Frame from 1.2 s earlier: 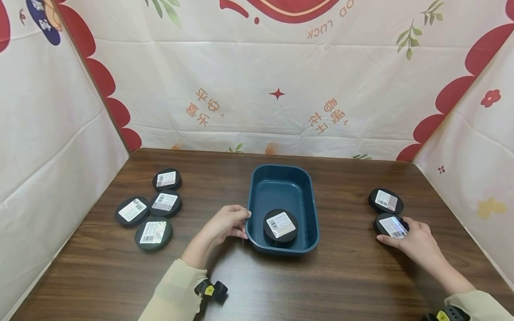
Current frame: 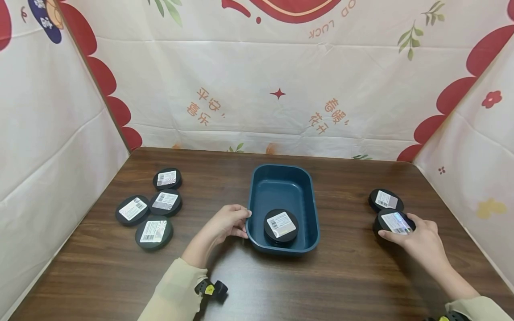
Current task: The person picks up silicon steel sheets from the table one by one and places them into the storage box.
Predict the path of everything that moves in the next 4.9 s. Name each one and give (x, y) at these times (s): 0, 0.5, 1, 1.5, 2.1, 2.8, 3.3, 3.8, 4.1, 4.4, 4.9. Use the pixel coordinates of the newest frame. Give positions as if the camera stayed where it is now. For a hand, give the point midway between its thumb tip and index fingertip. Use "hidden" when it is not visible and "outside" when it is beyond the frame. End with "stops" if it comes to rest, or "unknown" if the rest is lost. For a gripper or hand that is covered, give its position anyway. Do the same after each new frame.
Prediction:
black round disc with white label: (394, 224) (388, 219) (378, 213) (365, 212) (350, 210) (329, 210) (304, 214) (289, 219) (285, 222) (282, 222) (280, 221)
right hand: (403, 224) (396, 220) (385, 214) (372, 213) (356, 211) (334, 210) (311, 213) (295, 218) (291, 221) stops

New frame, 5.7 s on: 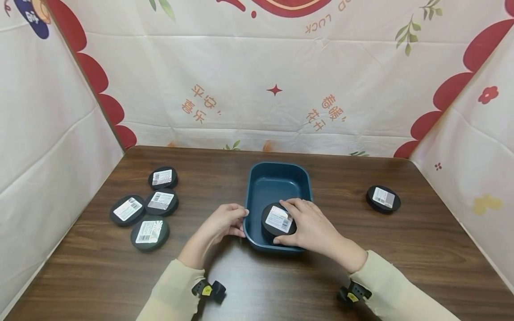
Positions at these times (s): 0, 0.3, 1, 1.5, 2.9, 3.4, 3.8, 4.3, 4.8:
right hand: (285, 221) (286, 222) (298, 216) (303, 217) (325, 215) (332, 214) unknown

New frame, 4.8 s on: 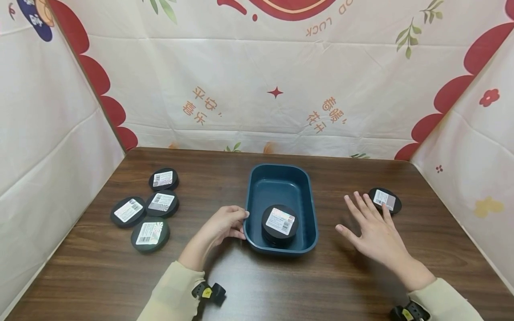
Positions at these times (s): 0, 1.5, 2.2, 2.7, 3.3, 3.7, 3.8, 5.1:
right hand: (349, 211) (386, 199) (397, 196) (399, 196) (399, 195) (399, 195) (398, 195) (391, 198)

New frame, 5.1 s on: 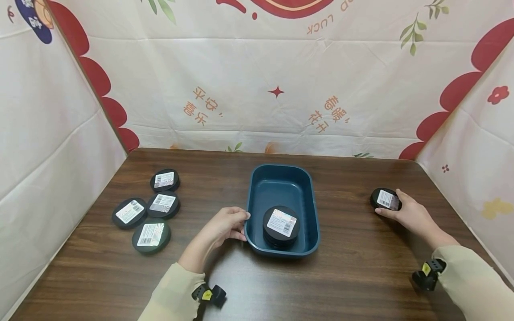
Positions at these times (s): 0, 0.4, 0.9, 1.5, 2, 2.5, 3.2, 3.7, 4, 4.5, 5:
black round disc with white label: (387, 200) (387, 201) (390, 199) (391, 198) (386, 198) (376, 198) (354, 201) (344, 202) (334, 206) (319, 209) (295, 216)
right hand: (395, 199) (395, 200) (397, 199) (397, 198) (393, 198) (382, 198) (360, 201) (350, 203) (339, 206) (323, 210) (300, 216)

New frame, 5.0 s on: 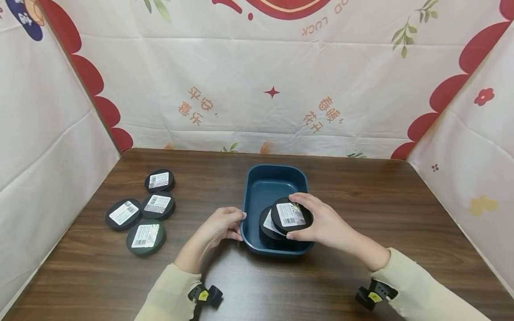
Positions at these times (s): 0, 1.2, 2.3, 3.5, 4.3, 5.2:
black round disc with white label: (291, 215) (278, 218) stops
left hand: (255, 219) (254, 219) (255, 218) (255, 220) (255, 203) unknown
right hand: (296, 216) (283, 219) (318, 210) (321, 218) stops

